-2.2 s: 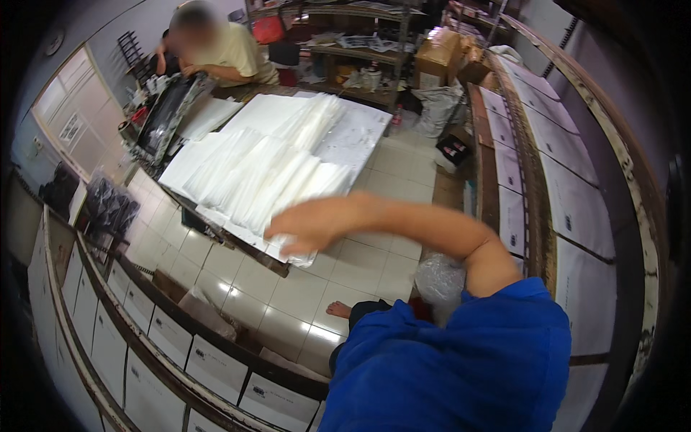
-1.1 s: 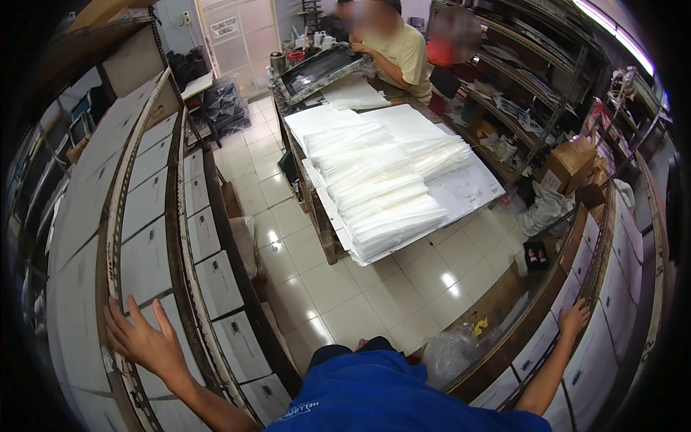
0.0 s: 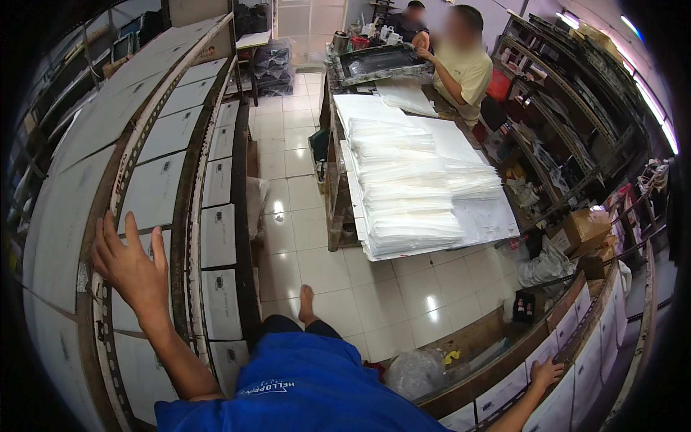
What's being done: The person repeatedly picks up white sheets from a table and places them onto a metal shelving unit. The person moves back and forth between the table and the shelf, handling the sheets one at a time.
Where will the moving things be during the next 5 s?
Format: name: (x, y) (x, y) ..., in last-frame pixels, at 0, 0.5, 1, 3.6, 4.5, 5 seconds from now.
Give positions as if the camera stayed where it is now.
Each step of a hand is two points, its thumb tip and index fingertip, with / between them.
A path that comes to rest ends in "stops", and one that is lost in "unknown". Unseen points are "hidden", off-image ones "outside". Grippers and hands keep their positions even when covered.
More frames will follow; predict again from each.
left hand: (146, 230)/(125, 213) (146, 228)/(125, 214) (149, 227)/(126, 214) (142, 208)/(118, 202) (135, 208)/(112, 200) (136, 209)/(113, 201)

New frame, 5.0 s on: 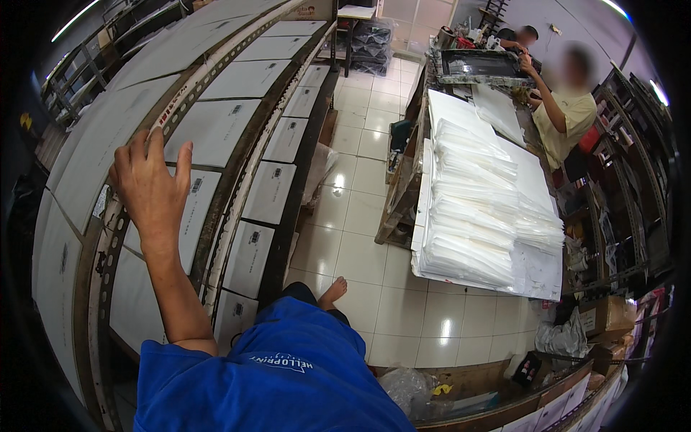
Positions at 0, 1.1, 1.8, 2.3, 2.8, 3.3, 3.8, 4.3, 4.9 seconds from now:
left hand: (181, 146)/(157, 132) outside outside outside outside outside outside outside outside/(404, 393)

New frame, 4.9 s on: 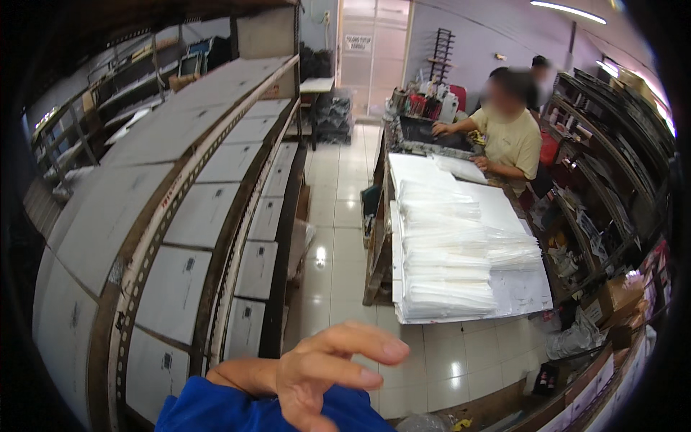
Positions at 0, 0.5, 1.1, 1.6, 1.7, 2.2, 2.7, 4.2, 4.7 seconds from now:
white printed sheet: hidden hidden (456, 159) (456, 159) (456, 159) (456, 159) (456, 159) (360, 202) (290, 173)
left hand: (332, 429)/(373, 374) (337, 343)/(337, 327) (302, 364)/(295, 359) (311, 333)/(309, 336) (316, 316)/(316, 318) (380, 200)/(382, 202) (443, 183)/(448, 179) (349, 151)/(355, 157) (360, 153)/(359, 160)
right hand: outside (541, 430)/(557, 430) outside outside outside outside (511, 396)/(520, 396) (325, 188)/(332, 194) (267, 152)/(268, 156)

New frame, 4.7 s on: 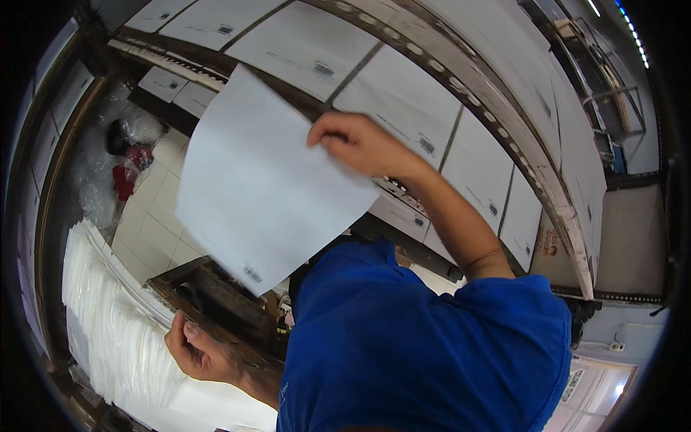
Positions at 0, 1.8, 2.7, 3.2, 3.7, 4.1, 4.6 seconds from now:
white printed sheet: (268, 181) (405, 113) (400, 101) stops
white printed sheet: hidden hidden hidden (214, 412) (180, 403) (144, 262) (282, 63)
left hand: (183, 326)/(176, 313) (303, 267)/(296, 261) (273, 276)/(261, 274) (193, 381)/(191, 394) (173, 379)/(161, 379) (180, 280)/(152, 264) (170, 257)/(164, 251)
right hand: (329, 141)/(317, 141) (451, 65)/(449, 60) (419, 45)/(419, 36) (237, 80)/(228, 73) (157, 351)/(141, 345) (154, 194)/(141, 206) (354, 22)/(353, 22)

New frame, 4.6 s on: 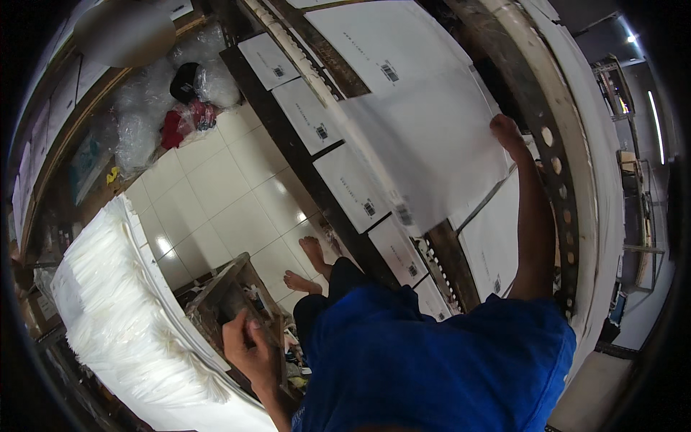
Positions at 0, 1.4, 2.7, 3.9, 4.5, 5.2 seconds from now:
white printed sheet: (430, 151) (447, 144) stops
white printed sheet: hidden hidden (188, 422) (231, 27) (368, 41) (367, 20)
left hand: (251, 324)/(244, 313) (260, 308)/(247, 299) (200, 427)/outside (119, 264)/(119, 250) (227, 220)/(221, 212) (230, 217)/(224, 211)
right hand: (497, 131)/(495, 130) (483, 91)/(486, 86) (176, 165)/(174, 169) (382, 20)/(371, 15) (458, 42)/(455, 41) (457, 28)/(457, 29)

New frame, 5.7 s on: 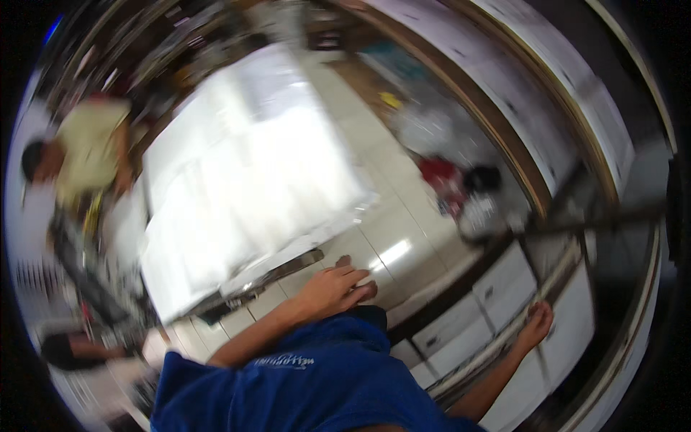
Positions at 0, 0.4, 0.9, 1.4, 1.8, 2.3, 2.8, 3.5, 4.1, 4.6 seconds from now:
white printed sheet: hidden (92, 247) (154, 226) (154, 204) (220, 180) (506, 224) (541, 324) (543, 345) (545, 340) hidden
left hand: (363, 289)/(365, 275) (208, 237)/(198, 226) (181, 247)/(175, 243) (168, 241)/(165, 238) (246, 199)/(248, 189) (389, 199)/(385, 189) (424, 247)/(430, 244) (423, 252)/(425, 248) (421, 256)/(422, 249) (356, 245)/(354, 231)
right hand: (542, 311)/(542, 305) (477, 213)/(474, 207) (455, 205)/(453, 199) (394, 189)/(390, 182) (252, 194)/(249, 178) (553, 269)/(555, 255) (570, 357)/(571, 355) (573, 376)/(573, 374) (579, 370)/(578, 371) (525, 228)/(522, 226)

